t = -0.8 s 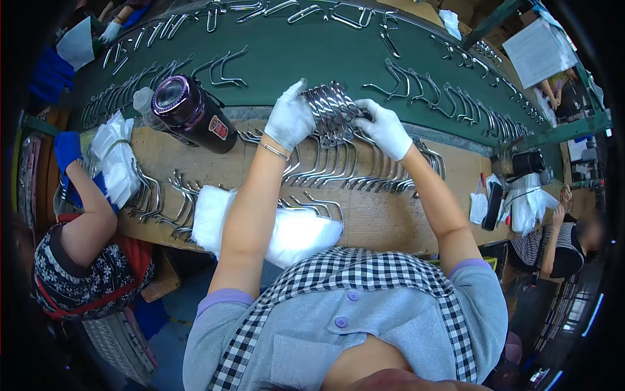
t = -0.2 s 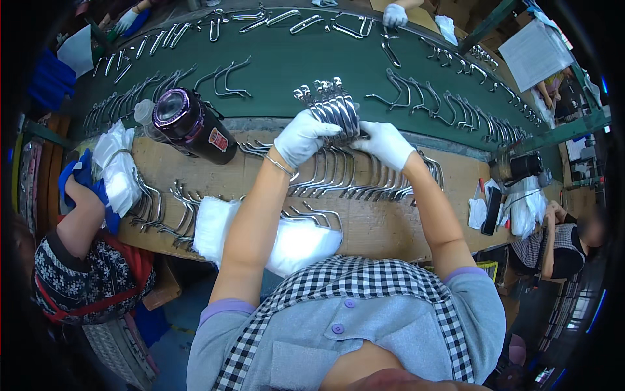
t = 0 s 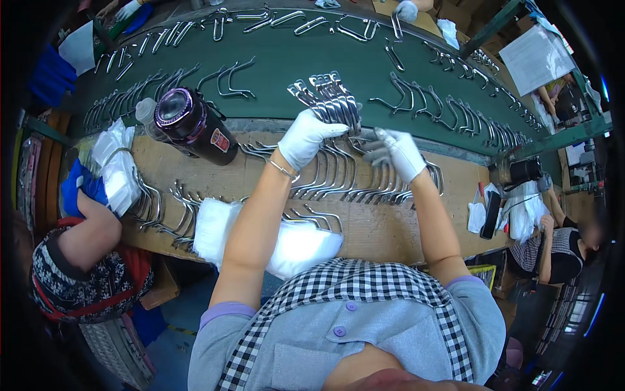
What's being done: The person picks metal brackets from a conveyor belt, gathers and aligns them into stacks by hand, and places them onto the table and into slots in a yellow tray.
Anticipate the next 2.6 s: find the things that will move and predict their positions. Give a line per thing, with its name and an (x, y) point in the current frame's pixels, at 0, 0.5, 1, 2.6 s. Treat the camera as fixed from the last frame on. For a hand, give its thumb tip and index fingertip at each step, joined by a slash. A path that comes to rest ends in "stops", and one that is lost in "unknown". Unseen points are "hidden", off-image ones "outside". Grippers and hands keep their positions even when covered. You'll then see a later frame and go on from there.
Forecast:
bunch of chrome metal brackets: (330, 106) (345, 111) (348, 112) (360, 137)
left hand: (347, 129)/(354, 108) (362, 145)/(365, 129) (365, 142)/(367, 130) (372, 166)/(374, 150)
right hand: (374, 134)/(369, 134) (353, 128)/(328, 131) (343, 142)/(330, 133) (346, 147)/(339, 130)

